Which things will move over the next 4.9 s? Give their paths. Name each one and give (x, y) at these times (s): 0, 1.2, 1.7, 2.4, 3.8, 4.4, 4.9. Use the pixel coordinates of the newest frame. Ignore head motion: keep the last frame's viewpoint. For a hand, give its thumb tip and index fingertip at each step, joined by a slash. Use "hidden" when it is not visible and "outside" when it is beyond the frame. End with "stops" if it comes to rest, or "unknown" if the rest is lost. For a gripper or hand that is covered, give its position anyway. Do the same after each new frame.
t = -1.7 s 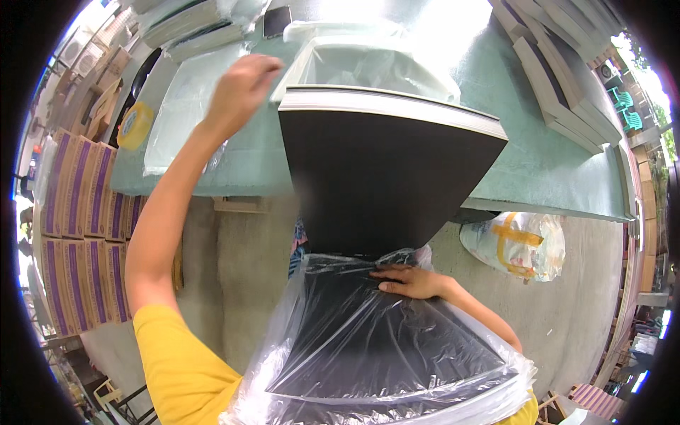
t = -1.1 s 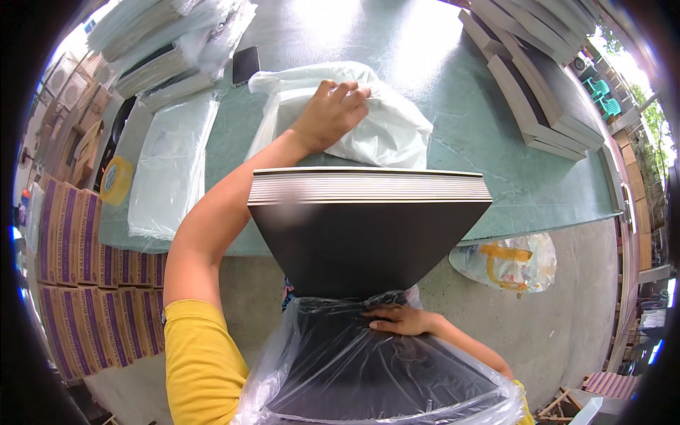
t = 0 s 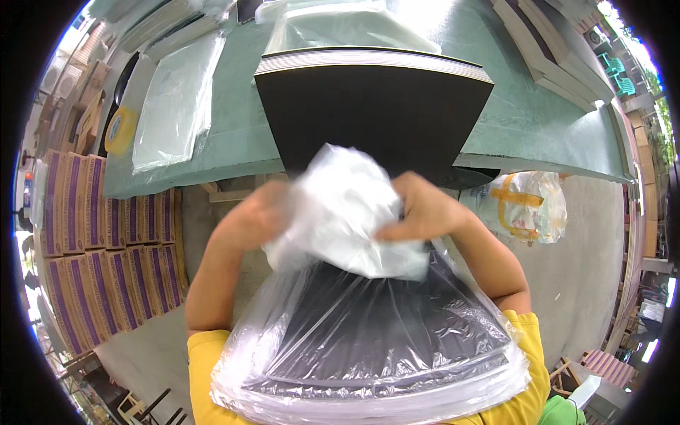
bunch of clear plastic bags: (342, 212) (361, 175) (216, 236) (236, 219) (306, 220) (226, 209) (219, 239)
clear plastic bag: hidden hidden (371, 214) (330, 190) (368, 210) (313, 226) (322, 155)
left hand: (305, 211)/(305, 203) (357, 201)/(365, 176) (175, 226)/(174, 216) (213, 167)/(196, 161) (302, 316)/(298, 303) (251, 238)/(249, 235) (193, 160)/(192, 157)
right hand: (378, 246)/(361, 206) (380, 179)/(367, 177) (428, 195)/(420, 197) (395, 195)/(387, 207) (405, 199)/(406, 180) (383, 269)/(381, 261) (459, 152)/(445, 115)

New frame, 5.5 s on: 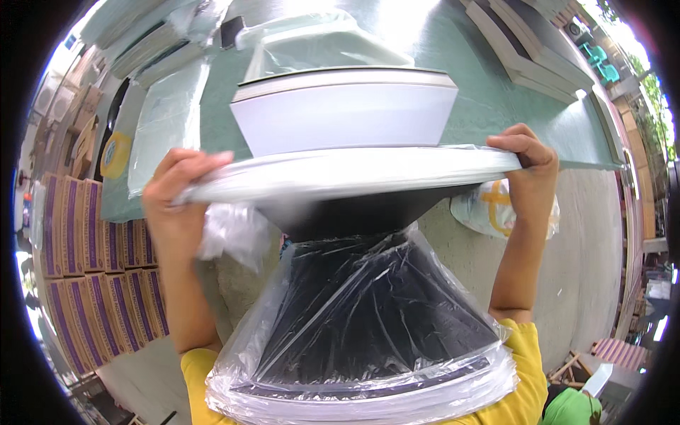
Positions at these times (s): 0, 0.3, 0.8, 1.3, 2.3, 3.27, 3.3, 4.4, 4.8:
bunch of clear plastic bags: (234, 232) (255, 279) (253, 269) (278, 267) (320, 216) (336, 226) (337, 227) (233, 226) (312, 256)
set of black and white boards: (348, 207) (347, 233) (363, 317) (353, 322) (368, 319) stops
clear plastic bag: (348, 172) (347, 233) (363, 317) (356, 322) (370, 328) stops
clear plastic bag: hidden hidden hidden hidden hidden hidden hidden (379, 232) (356, 265)
left hand: (218, 184)/(225, 155) (271, 242)/(285, 235) (270, 237)/(266, 226) (318, 238)/(315, 232) (277, 184)/(264, 174) (346, 242)/(343, 206) (344, 237)/(341, 199) (190, 225)/(190, 216) (350, 225)/(341, 221)
right hand: (492, 167)/(486, 132) (418, 214)/(413, 210) (429, 200)/(428, 197) (375, 260)/(377, 248) (413, 256)/(419, 245) (385, 264)/(401, 198) (387, 269)/(398, 204) (453, 193)/(447, 201) (370, 204)/(371, 217)

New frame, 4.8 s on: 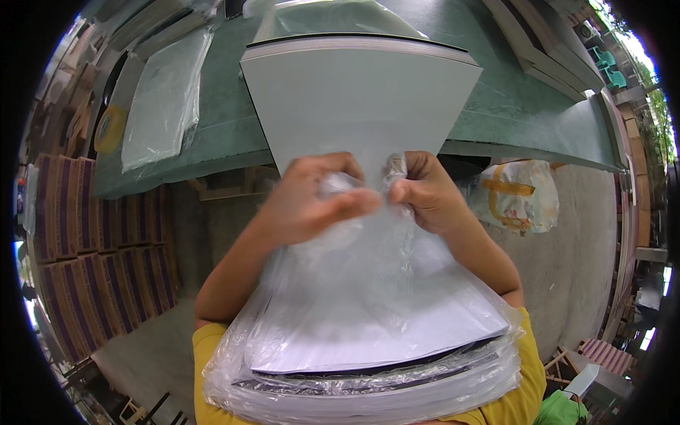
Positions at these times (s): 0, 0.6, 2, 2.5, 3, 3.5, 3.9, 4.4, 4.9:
bunch of clear plastic bags: (324, 228) (309, 247) (283, 179) (274, 191) (227, 182) (222, 222) (231, 168) (265, 234) (255, 216)
set of black and white boards: (359, 112) (359, 112) (359, 112) (359, 112) (359, 112) (359, 112) (353, 155) (362, 212) (362, 278)
clear plastic bag: (372, 239) (361, 226) (347, 185) (335, 250) (372, 202) (341, 111) (357, 99) (362, 212) (360, 280)
left hand: (367, 195)/(357, 191) (372, 203)/(347, 193) (274, 186)/(278, 160) (258, 286)/(284, 263) (277, 263)/(279, 260) (209, 164)/(204, 161) (225, 111)/(248, 67) (290, 219)/(296, 218) (303, 307)/(316, 300)
right hand: (391, 174)/(389, 189) (356, 175)/(355, 190) (360, 187)/(346, 191) (401, 260)/(413, 238) (425, 213)/(431, 204) (481, 113)/(475, 75) (509, 135)/(498, 88) (419, 204)/(417, 202) (487, 309)/(432, 307)

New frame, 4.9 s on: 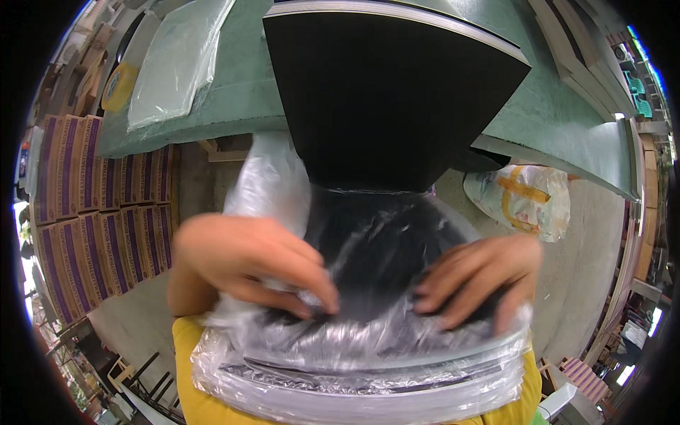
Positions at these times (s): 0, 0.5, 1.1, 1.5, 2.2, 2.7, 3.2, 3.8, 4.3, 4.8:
bunch of clear plastic bags: (266, 191) (426, 127) (384, 178) (391, 154) (281, 172) (225, 144) (242, 109) (236, 122) (202, 126) (165, 135)
set of black and white boards: (377, 271) (386, 302) stops
set of black and white boards: (382, 96) (382, 96) (382, 96) (382, 96) (382, 96) (382, 96) (382, 96) (382, 96) (382, 96) (384, 127)
clear plastic bag: (377, 276) (386, 310) stops
clear plastic bag: hidden hidden hidden hidden (422, 183) (362, 140) (358, 181) (384, 195) (346, 184) (366, 92)
left hand: (312, 300)/(326, 292) (354, 166)/(422, 53) (330, 149)/(327, 141) (392, 202)/(397, 158) (400, 212)/(390, 204) (347, 179)/(332, 142) (358, 120)/(377, 138) (297, 210)/(286, 199) (283, 210)/(271, 198) (233, 75)/(268, 14)
right hand: (501, 321)/(447, 312) (404, 213)/(386, 187) (486, 235)/(432, 178) (406, 208)/(409, 190) (415, 202)/(418, 201) (433, 193)/(436, 183) (414, 246)/(392, 238) (474, 257)/(465, 251) (456, 207)/(453, 192) (544, 116)/(527, 50)

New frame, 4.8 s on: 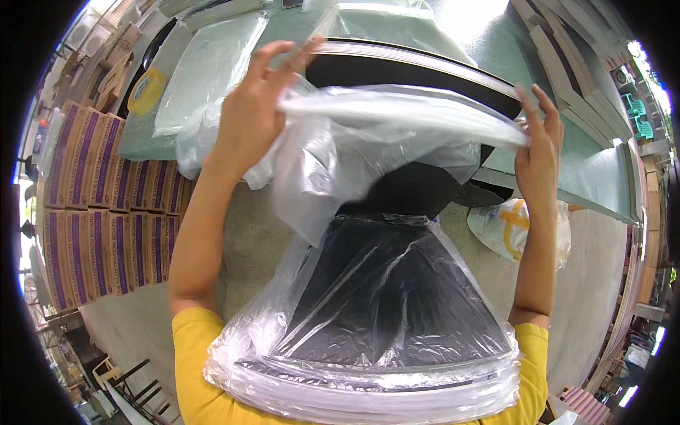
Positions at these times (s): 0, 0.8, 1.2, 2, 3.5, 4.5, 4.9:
bunch of clear plastic bags: (207, 143) (254, 183) (263, 242) (318, 214) (299, 242) (255, 173) (295, 238)
set of black and white boards: (395, 159) (387, 231) (382, 285) (392, 300) stops
clear plastic bag: (382, 127) (388, 231) (381, 286) (384, 292) stops
clear plastic bag: hidden hidden hidden (390, 203) (378, 222) (400, 189) (437, 215)
left hand: (272, 101)/(307, 52) (311, 212)/(320, 211) (291, 258)/(300, 244) (362, 96)/(364, 109) (357, 191)/(346, 189) (385, 158)/(386, 154) (291, 198)/(318, 180)
right hand: (533, 147)/(518, 90) (437, 227)/(435, 226) (521, 289)/(491, 291) (404, 245)/(401, 237) (419, 172)/(414, 188) (464, 141)/(439, 155) (437, 268)/(419, 259)

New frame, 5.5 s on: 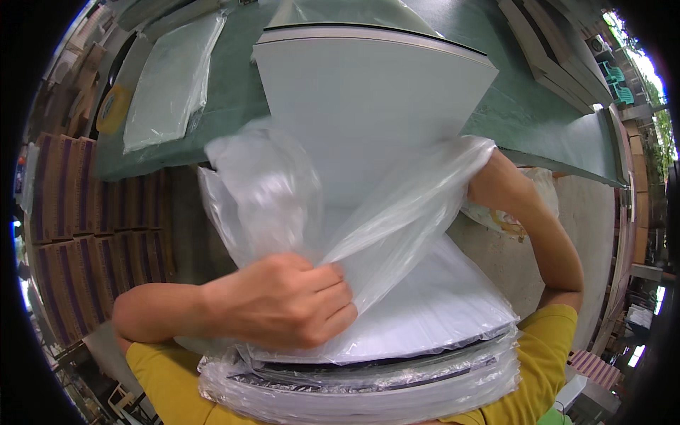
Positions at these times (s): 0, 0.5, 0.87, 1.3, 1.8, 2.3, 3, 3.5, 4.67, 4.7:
bunch of clear plastic bags: (266, 197) (234, 216) (222, 156) (214, 199) (250, 233) (334, 225) (353, 199) (350, 223) (216, 128) (218, 142)
set of black and white boards: (370, 106) (370, 106) (359, 146) (368, 209) (358, 282) (375, 298) stops
clear plastic bag: (404, 218) (351, 113) (360, 97) (367, 212) (357, 286) (375, 303) stops
left hand: (310, 277)/(316, 276) (214, 142)/(211, 130) (238, 98)/(257, 48) (279, 209)/(288, 203) (261, 336)/(293, 332) (399, 171)/(396, 146) (324, 163)/(308, 115) (385, 197)/(368, 189) (294, 143)/(279, 132) (339, 177)/(322, 153)
right hand: (460, 184)/(453, 172) (500, 127)/(486, 88) (520, 138)/(507, 82) (428, 199)/(424, 195) (508, 289)/(462, 292) (358, 209)/(359, 194) (424, 150)/(414, 150) (402, 162)/(396, 169) (403, 191)/(407, 190) (404, 188)/(406, 180)

